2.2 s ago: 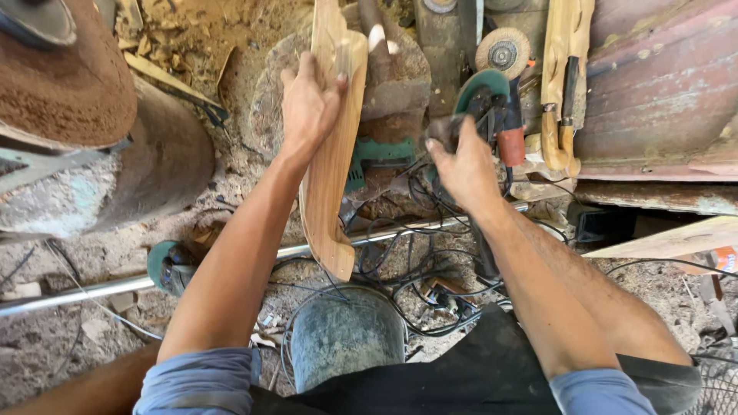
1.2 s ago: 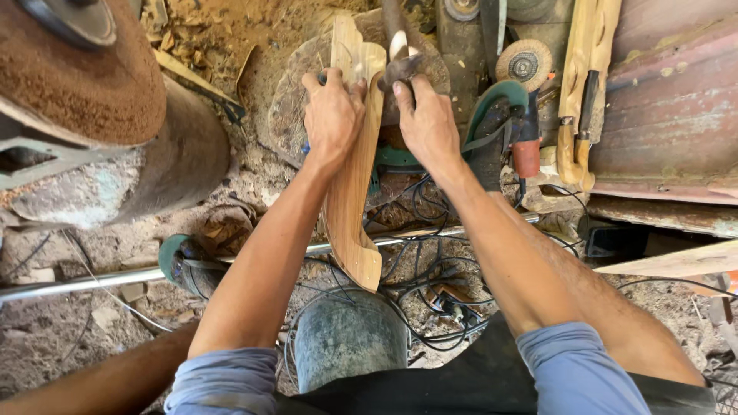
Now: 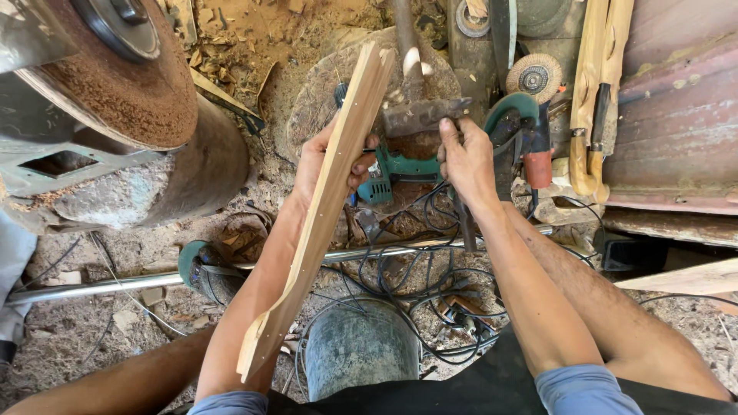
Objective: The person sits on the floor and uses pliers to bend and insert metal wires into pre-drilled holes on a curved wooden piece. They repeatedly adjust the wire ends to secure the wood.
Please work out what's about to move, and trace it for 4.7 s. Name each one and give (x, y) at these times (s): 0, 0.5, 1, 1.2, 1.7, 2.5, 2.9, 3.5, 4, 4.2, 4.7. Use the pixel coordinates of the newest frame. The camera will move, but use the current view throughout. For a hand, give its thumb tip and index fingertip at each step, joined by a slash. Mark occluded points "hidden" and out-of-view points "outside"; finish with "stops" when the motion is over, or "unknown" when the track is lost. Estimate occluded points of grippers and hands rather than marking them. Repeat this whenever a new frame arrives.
curved wooden sheath: (319, 213) (371, 173) (370, 171) (333, 218) (278, 312) outside outside outside outside outside outside
small dark-handled hammer: (450, 156) (443, 129) (441, 125) (475, 169) (460, 225) (467, 208) (471, 199) stops
blue-handled pliers: (352, 198) (352, 198) (352, 198) (352, 198) (352, 198) (279, 196) (285, 218) outside outside outside outside
left hand: (340, 114)/(371, 121) (380, 100)/(359, 91) (371, 102)/(348, 95) (339, 115)/(360, 133) (308, 189)/(348, 196) (147, 355)/(175, 313) (78, 373)/(154, 320) (118, 414)/(145, 338) (120, 406)/(141, 337) (125, 404)/(145, 337) (133, 377)/(154, 322)
right hand: (442, 122)/(438, 133) (427, 115)/(429, 121) (427, 116)/(428, 114) (452, 158)/(464, 151) (443, 237)/(451, 224) (319, 204)/(298, 178) (320, 203)/(327, 172) (290, 344)/(285, 334) (287, 334)/(278, 335) (289, 332)/(277, 331) (289, 328)/(293, 320)

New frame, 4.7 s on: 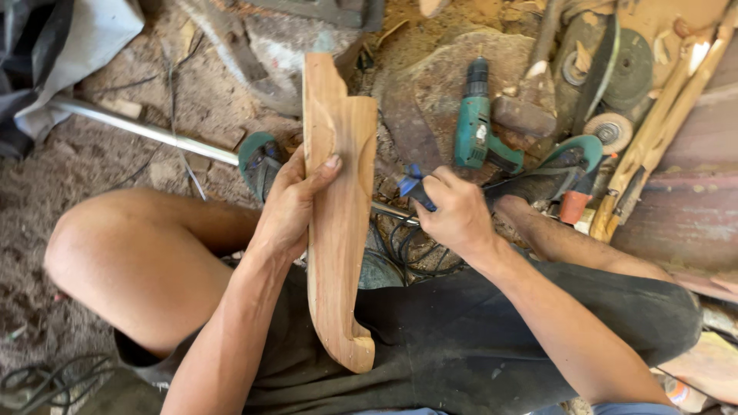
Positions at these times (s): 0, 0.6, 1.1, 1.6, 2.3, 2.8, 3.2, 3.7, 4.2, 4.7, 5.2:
curved wooden sheath: (340, 211) (389, 171) (433, 121) (407, 104) (389, 46) (379, 78) (417, 75) stops
blue-handled pliers: (415, 188) (442, 176) (371, 228) (272, 301) hidden hidden (364, 194) (316, 201) (193, 218) outside outside
thin silver wire: (174, 115) (174, 115) hidden hidden (211, 218) (220, 199) (190, 160) (48, 202) (164, 107) (157, 139) (126, 194)
left hand: (336, 159)/(339, 139) (409, 94)/(401, 93) (418, 110)/(416, 101) (204, 282)/(194, 263) (188, 332)/(186, 326) (238, 269)/(220, 265) (197, 187)/(195, 187) outside outside outside outside
right hand: (417, 202)/(427, 196) (423, 183)/(437, 179) (435, 168)/(434, 161) (392, 162)/(395, 161) (363, 147)/(370, 121) (359, 181)/(354, 158) (387, 198)/(388, 193) (377, 197)/(386, 199) (293, 195)/(289, 191) (40, 406)/(53, 337) outside/(56, 388)

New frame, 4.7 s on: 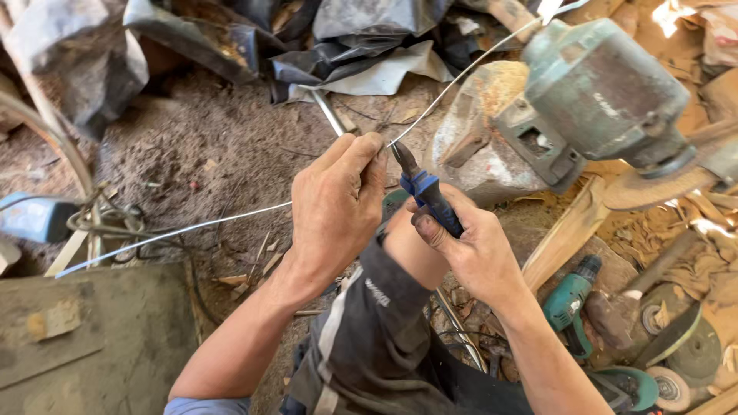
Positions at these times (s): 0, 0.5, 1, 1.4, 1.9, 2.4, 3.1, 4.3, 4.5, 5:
blue-handled pliers: (427, 193) (335, 206) (298, 228) (297, 232) (481, 292) (484, 307) (489, 325) stops
thin silver wire: (392, 142) (302, 156) (312, 135) (402, 185) (469, 222) (523, 230) (687, 321) (629, 271) (613, 286) (659, 343)
thin silver wire offcut: hidden hidden (101, 352) (279, 176) (323, 196) stops
left hand: (382, 157)/(382, 145) (293, 174)/(290, 166) (269, 217)/(265, 210) (247, 187)/(246, 178) (592, 131)/(601, 124) (527, 125)/(531, 124) (639, 263)/(632, 246) (631, 225)/(632, 234) (610, 249)/(610, 255) (549, 272)/(539, 270)
right hand: (416, 222)/(414, 198) (349, 233)/(350, 218) (304, 250)/(316, 256) (286, 238)/(294, 251) (467, 295)/(465, 300) (521, 317)/(518, 284) (726, 335)/(697, 320) (636, 321)/(619, 312) (632, 324)/(611, 311) (658, 365)/(635, 359)

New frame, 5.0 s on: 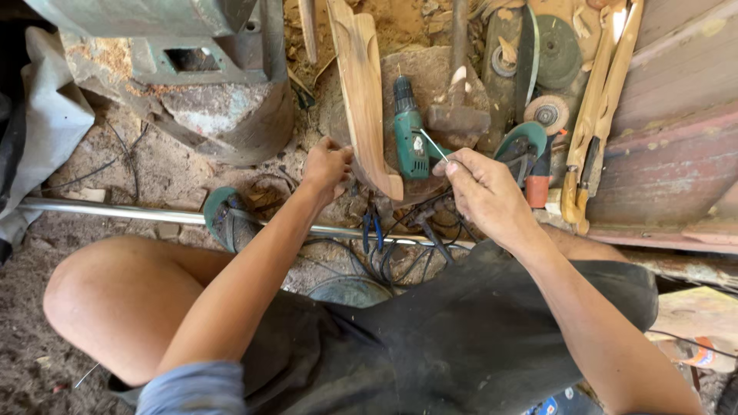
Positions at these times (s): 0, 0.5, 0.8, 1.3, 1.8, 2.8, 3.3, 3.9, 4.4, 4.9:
curved wooden sheath: (361, 101) (364, 104) (385, 113) (399, 164) (359, 220) (365, 248) (368, 252) (374, 260) (388, 241) (399, 248)
thin silver wire: (436, 146) (438, 150) (473, 107) (435, 152) (395, 197) (407, 219) (406, 225) (412, 228) (431, 229) (437, 246)
left hand: (354, 147)/(349, 152) (377, 116)/(360, 103) (370, 172)/(372, 141) (380, 217)/(389, 123) (356, 270)/(354, 173) (354, 250)/(376, 186) (360, 250)/(382, 196) (365, 264)/(388, 210) (400, 285)/(398, 226) (399, 286)/(410, 222)
right hand: (449, 169)/(437, 177) (450, 166)/(444, 175) (481, 131)/(468, 134) (451, 186)/(454, 172) (413, 225)/(410, 209) (429, 251)/(435, 244) (430, 250)/(433, 242) (429, 251)/(429, 257) (450, 247)/(440, 228) (460, 260)/(447, 238)

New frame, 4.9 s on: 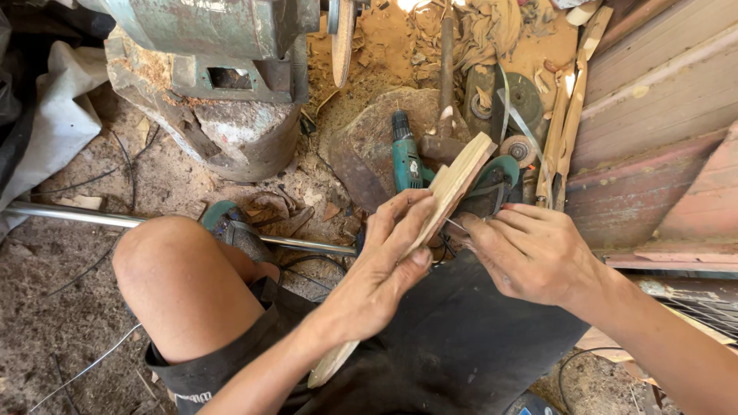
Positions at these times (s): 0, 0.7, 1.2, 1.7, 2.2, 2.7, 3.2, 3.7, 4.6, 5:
curved wooden sheath: (421, 231) (410, 243) (410, 239) (414, 239) (362, 185) (359, 159) (353, 157) (347, 155) (352, 158) (353, 163)
blue-handled pliers: hidden hidden hidden hidden (375, 241) (365, 242) (369, 235) (391, 213) (378, 225) (370, 233)
thin silver wire: (457, 225) (437, 222) (449, 226) (451, 227) (413, 123) (377, 146) (353, 160) (357, 141) (350, 160) (359, 172)
left hand: (428, 254)/(436, 202) (412, 251)/(429, 208) (425, 260)/(428, 228) (428, 262)/(432, 222) (345, 190)/(359, 165) (345, 198)/(325, 171) (331, 206)/(333, 197) (334, 192)/(337, 185) (354, 216)/(341, 200) (357, 219)/(350, 216)
right hand: (475, 238)/(467, 215) (463, 247)/(452, 224) (465, 233)/(451, 216) (469, 240)/(454, 233) (392, 205)/(383, 201) (360, 254)/(374, 238) (364, 245)/(373, 244) (391, 239)/(401, 221) (393, 244)/(394, 232) (392, 244)/(393, 236)

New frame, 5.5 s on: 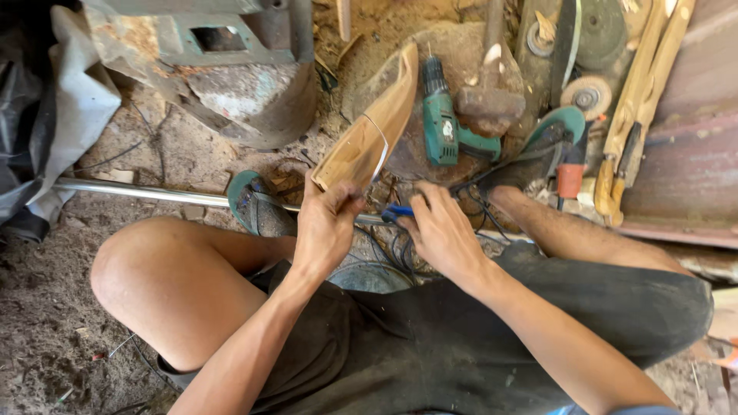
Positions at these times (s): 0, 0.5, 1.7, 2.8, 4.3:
curved wooden sheath: (371, 133) (341, 149) (338, 162) (345, 163) (355, 171)
thin silver wire: (383, 144) (361, 182) (334, 192) (346, 199) (379, 215)
left hand: (359, 201)/(357, 189) (317, 204)/(299, 155) (325, 213)/(307, 181) (333, 218)/(318, 183) (358, 227)/(349, 207)
right hand: (397, 219)/(408, 196) (369, 205)/(363, 190) (344, 202)/(351, 208) (364, 211)/(368, 205) (395, 215)/(398, 232)

